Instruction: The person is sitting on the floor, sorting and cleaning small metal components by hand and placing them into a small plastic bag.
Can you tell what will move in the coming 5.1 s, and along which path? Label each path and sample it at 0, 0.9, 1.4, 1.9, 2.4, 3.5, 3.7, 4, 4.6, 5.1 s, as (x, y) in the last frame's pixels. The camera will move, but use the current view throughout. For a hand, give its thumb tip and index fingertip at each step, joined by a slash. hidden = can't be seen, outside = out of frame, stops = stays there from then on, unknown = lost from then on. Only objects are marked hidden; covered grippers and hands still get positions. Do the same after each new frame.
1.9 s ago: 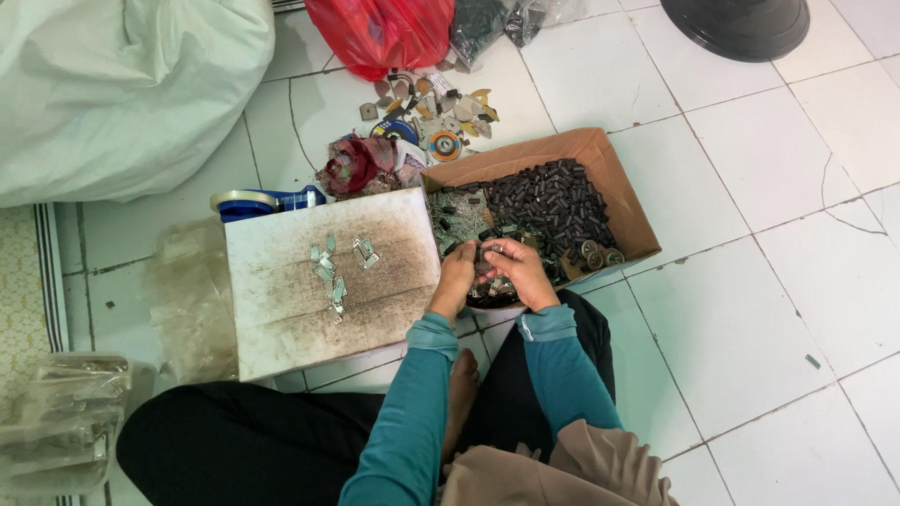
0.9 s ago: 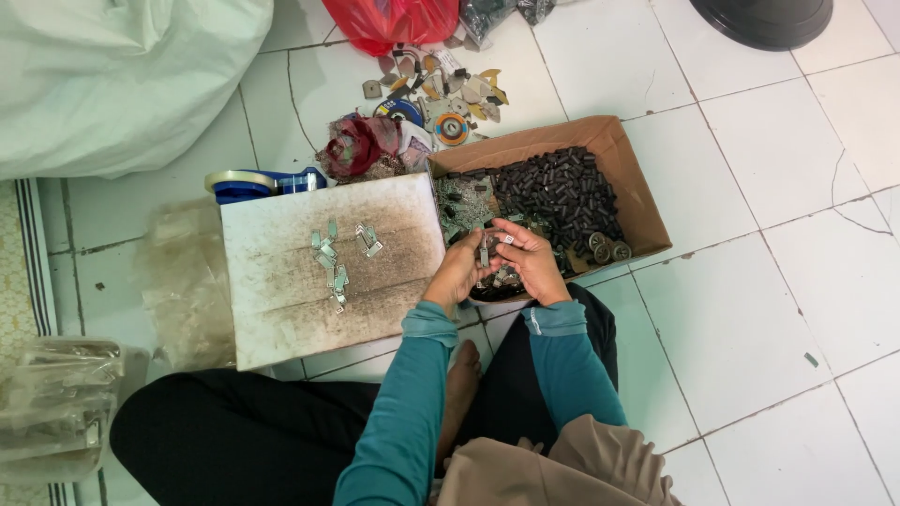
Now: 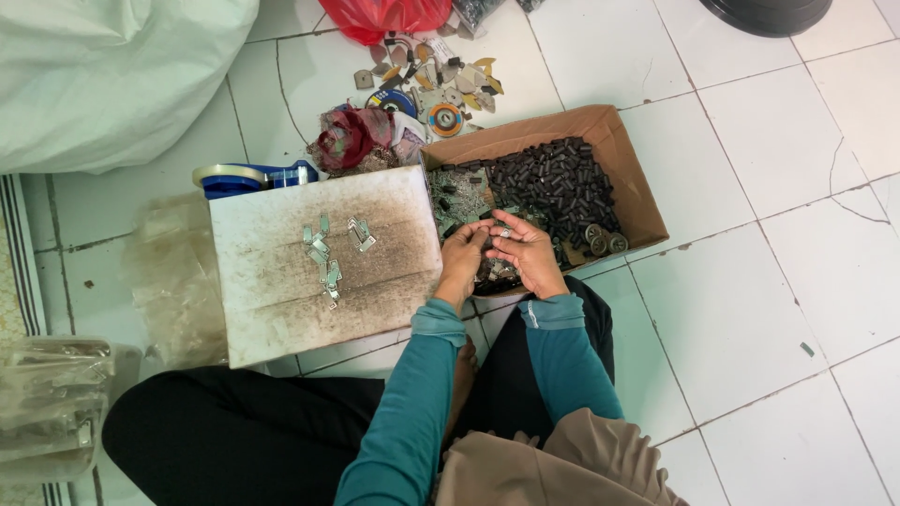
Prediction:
handful of small metal plates: (494, 235) (495, 241) (493, 245) (491, 240) (483, 237) (365, 274) (361, 277) (358, 269) hidden hidden
left hand: (483, 229)/(487, 222) (474, 227)/(481, 223) (470, 221)/(487, 229) (479, 220)/(487, 218) (473, 220)/(480, 212) (344, 258)/(351, 242) (339, 260)/(341, 242) (322, 266)/(327, 245) (295, 289)/(293, 273) (240, 281)/(237, 262)
right hand: (493, 243)/(496, 212) (511, 226)/(520, 198) (493, 230)/(489, 212) (511, 218)/(504, 209) (489, 249)/(486, 239) (387, 275)/(378, 260) (372, 276)/(368, 262) (376, 283)/(381, 270) (359, 232)/(333, 214) (335, 251)/(312, 242)

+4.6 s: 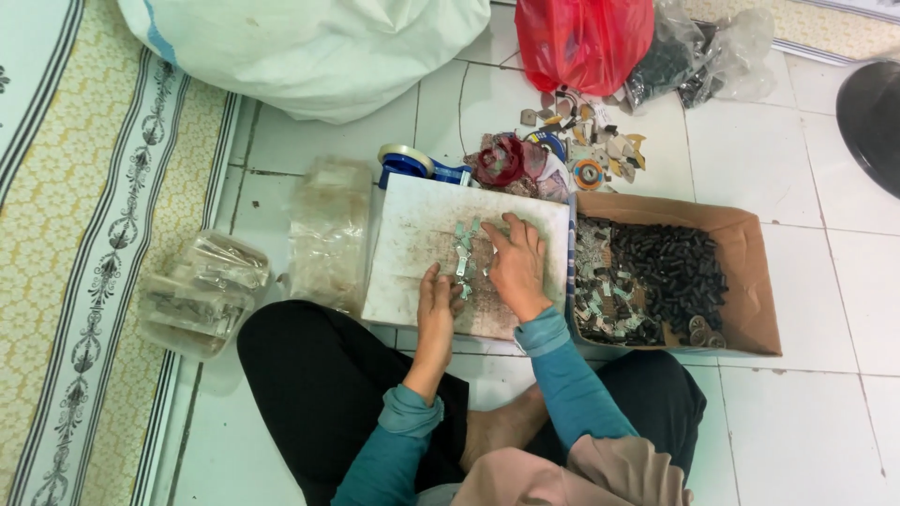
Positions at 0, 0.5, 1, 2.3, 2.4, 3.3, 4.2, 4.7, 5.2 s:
small clear plastic bag: hidden (335, 259) (331, 241) (383, 295) (412, 326) (486, 370) (477, 381) (483, 368) (438, 320)
left hand: (442, 278)/(435, 265) (393, 257)/(396, 240) (332, 252)/(312, 235) (350, 310)/(362, 277) (376, 337)/(392, 300) (511, 396)/(510, 355) (474, 368)/(473, 350) (456, 384)/(485, 367) (404, 341)/(415, 296)
right hand: (499, 249)/(483, 226) (478, 258)/(461, 244) (353, 255)/(342, 250) (417, 245)/(413, 218) (443, 273)/(428, 257) (487, 412)/(508, 408) (487, 386)/(495, 370) (501, 355)/(485, 339) (467, 295)/(476, 286)

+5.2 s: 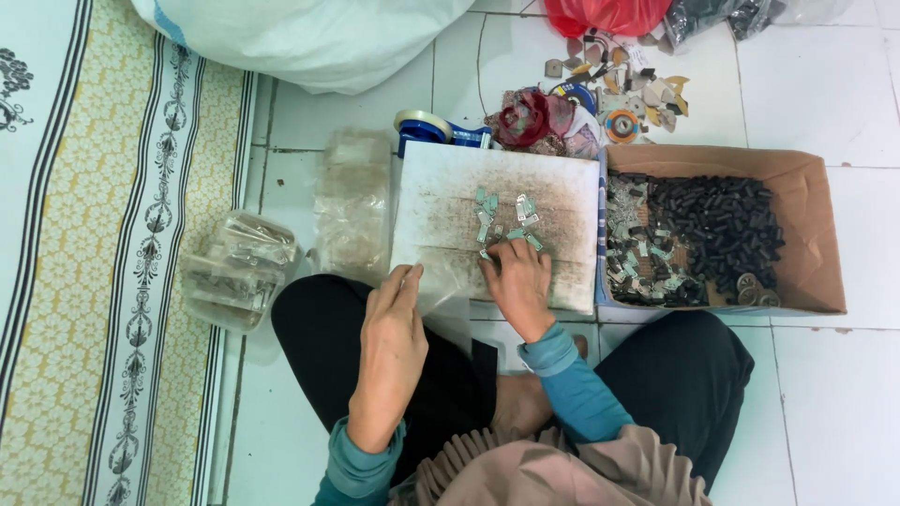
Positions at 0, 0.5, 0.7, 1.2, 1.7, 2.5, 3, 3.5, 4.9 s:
small clear plastic bag: (443, 292) (478, 265) (496, 263) (443, 250) (455, 267) (484, 268) (440, 233) (452, 251) (446, 230)
small metal plate: (485, 254) (525, 235) (526, 245) hidden hidden hidden hidden hidden hidden
small metal plate: hidden hidden hidden (493, 256) (493, 256) hidden hidden (496, 249) (498, 237)
left hand: (412, 314)/(420, 269) (449, 276)/(466, 230) (465, 273)/(481, 228) (405, 268)/(420, 206) (416, 299)/(424, 231) (454, 272)/(475, 228) (402, 258)/(408, 207) (424, 269)/(436, 220) (418, 256)/(424, 200)
right hand: (484, 262)/(492, 252) (528, 240)/(526, 235) (541, 243)/(530, 230) (515, 240)/(512, 226) (509, 241)/(508, 231) (473, 257)/(477, 238) (501, 244)/(504, 236) (493, 264)/(505, 255) (498, 245)/(505, 241)

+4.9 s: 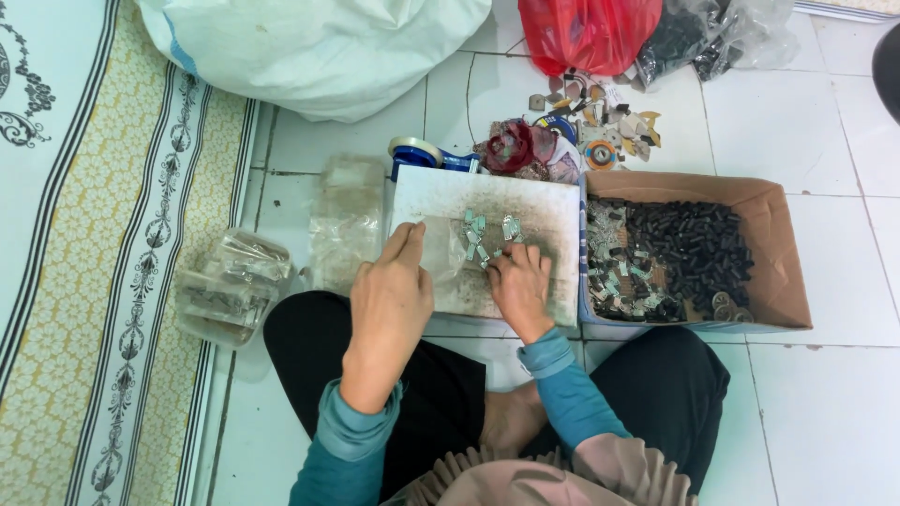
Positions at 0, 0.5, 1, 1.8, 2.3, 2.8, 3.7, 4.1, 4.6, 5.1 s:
small clear plastic bag: (440, 250) (463, 260) (443, 248) (455, 248) (456, 255) (434, 245) (468, 246) (457, 247) (454, 243) (468, 251)
small metal plate: (487, 263) (510, 243) hidden hidden hidden hidden hidden hidden hidden hidden
small metal plate: hidden hidden hidden hidden hidden hidden hidden hidden (503, 259) (526, 231)
left hand: (413, 274)/(421, 222) (431, 280)/(439, 233) (408, 277)/(421, 217) (422, 274)/(432, 216) (429, 273)/(435, 223) (406, 268)/(411, 219) (442, 258)/(447, 212) (427, 265)/(432, 209) (429, 268)/(432, 219) (445, 270)/(449, 220)
right hand: (486, 271)/(493, 267) (507, 248)/(511, 243) (501, 227)/(504, 217) (499, 241)/(503, 234) (478, 236)/(480, 220) (479, 250)/(466, 247) (510, 236)/(515, 235) (540, 216)/(544, 207) (504, 265)/(505, 254) (528, 240)/(531, 230)

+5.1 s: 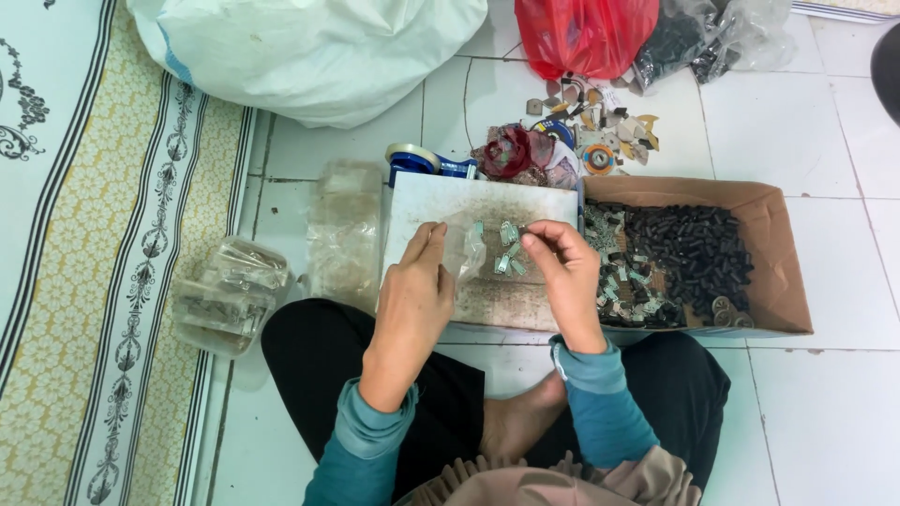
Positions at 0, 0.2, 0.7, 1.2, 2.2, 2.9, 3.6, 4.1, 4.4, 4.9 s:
small metal plate: (520, 231) (484, 242) hidden hidden hidden hidden hidden hidden hidden hidden
small metal plate: hidden hidden hidden hidden hidden hidden (500, 264) (501, 259) (507, 257) (507, 226)
right hand: (523, 240)/(525, 230) (492, 246)/(490, 232) (521, 264)/(525, 255) (519, 266)/(521, 265) (513, 245)/(517, 233) (507, 258)/(511, 251) (518, 225)/(514, 208) (501, 268)/(500, 251) (506, 259)/(508, 253) (513, 225)/(515, 215)

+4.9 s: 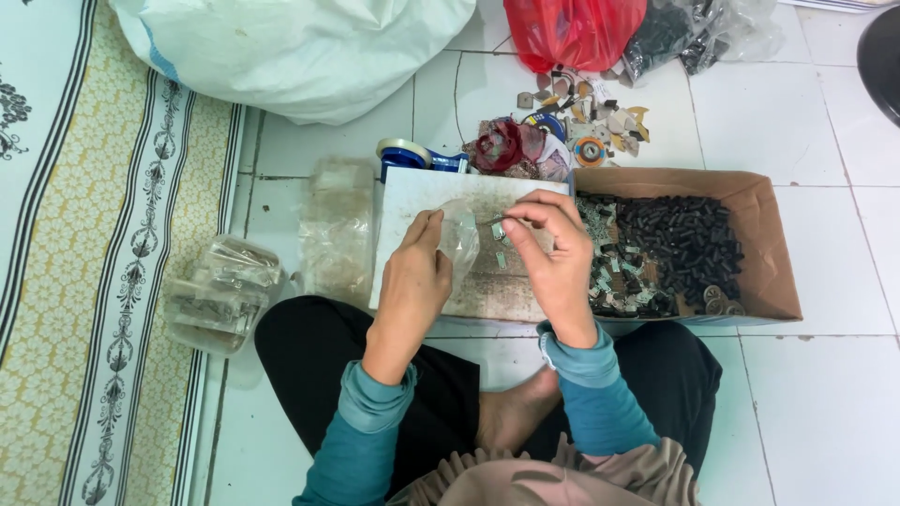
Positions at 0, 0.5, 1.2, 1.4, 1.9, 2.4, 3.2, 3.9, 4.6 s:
left hand: (439, 255)/(439, 209) (417, 260)/(422, 198) (427, 262)/(432, 205) (433, 261)/(435, 213) (429, 258)/(432, 211) (441, 260)/(443, 215) (432, 258)/(433, 208) (442, 257)/(441, 210) (425, 253)/(425, 196)
right hand: (503, 219)/(505, 210) (505, 246)/(506, 233) (503, 270)/(506, 260) (504, 269)/(509, 251) (503, 265)/(510, 256) (498, 251)/(503, 245) (509, 241)/(520, 228) (507, 222)/(508, 216) (499, 234)/(506, 213)

